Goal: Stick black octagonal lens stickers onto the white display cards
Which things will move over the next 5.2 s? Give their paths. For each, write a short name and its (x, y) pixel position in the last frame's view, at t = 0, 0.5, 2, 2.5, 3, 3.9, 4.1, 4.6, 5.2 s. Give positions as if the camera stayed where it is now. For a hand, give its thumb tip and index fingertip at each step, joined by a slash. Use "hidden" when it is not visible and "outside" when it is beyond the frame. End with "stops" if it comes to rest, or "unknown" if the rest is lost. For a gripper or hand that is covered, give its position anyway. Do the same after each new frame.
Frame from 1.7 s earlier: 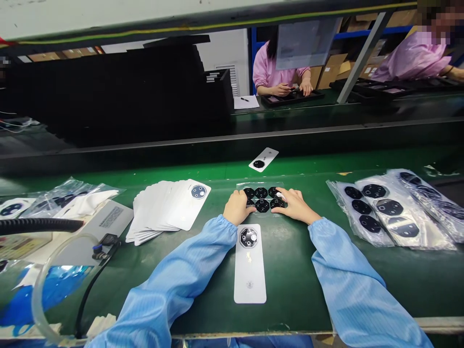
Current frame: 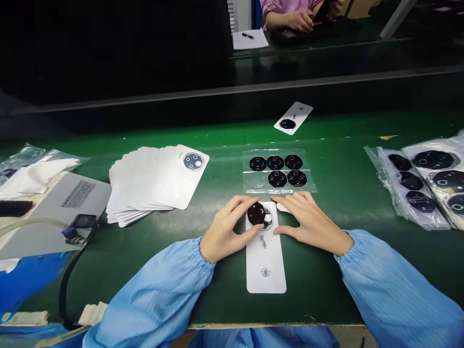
small white wipe: (283, 207) (281, 210) (280, 211) (280, 211) (283, 215) stops

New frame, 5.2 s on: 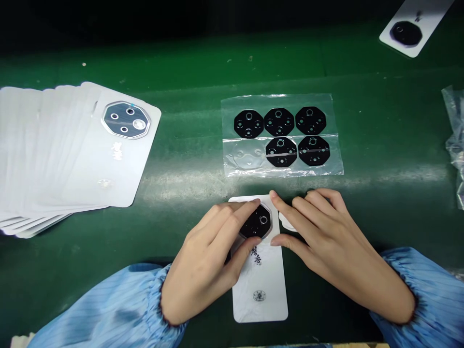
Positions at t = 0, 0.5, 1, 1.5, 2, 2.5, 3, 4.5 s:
white phone-shaped display card: (259, 260) (259, 260) (259, 260) (259, 260) (259, 260) (259, 260) (259, 260) (263, 269)
left hand: (253, 236)/(260, 204) (252, 237)/(259, 202) (252, 238)/(258, 200) (255, 239)/(268, 206) (252, 240)/(251, 202) (249, 238)/(247, 204) (246, 243)/(251, 208) (254, 260)/(250, 209)
right hand: (276, 234)/(269, 193) (276, 235)/(270, 194) (276, 236)/(270, 193) (277, 234)/(270, 193) (278, 236)/(271, 194) (278, 234)/(270, 193) (277, 234)/(268, 194) (255, 241)/(276, 233)

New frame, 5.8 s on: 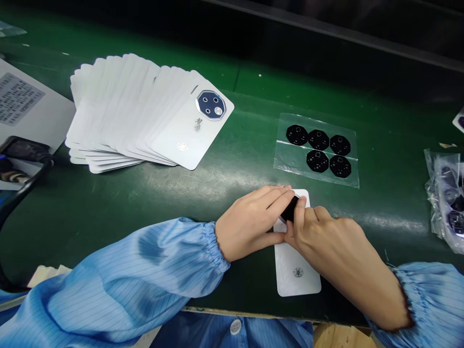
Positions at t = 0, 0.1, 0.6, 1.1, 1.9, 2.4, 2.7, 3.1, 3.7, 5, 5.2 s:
black octagonal lens sticker: (289, 208) (289, 208) (293, 208) stops
white phone-shaped display card: (295, 246) (295, 246) (301, 247) (302, 245) (304, 239) (301, 240) (299, 241) stops
left hand: (291, 231)/(296, 194) (291, 230)/(296, 194) (289, 219)/(295, 197) (292, 221)/(297, 196) (291, 223)/(298, 195) (290, 221)/(299, 195) (290, 221)/(301, 198) (289, 221)/(302, 200) (287, 221)/(302, 201) (291, 221)/(302, 198) (291, 219)/(302, 197)
right hand: (311, 224)/(299, 207) (306, 224)/(298, 207) (295, 221)/(307, 199) (305, 231)/(308, 184) (320, 227)/(311, 188) (306, 229)/(310, 187) stops

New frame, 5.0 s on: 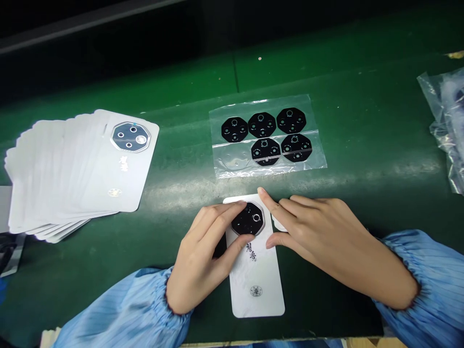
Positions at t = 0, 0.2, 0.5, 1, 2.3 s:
left hand: (246, 233)/(246, 206) (245, 232)/(247, 204) (246, 231)/(249, 198) (246, 231)/(245, 192) (243, 231)/(246, 197)

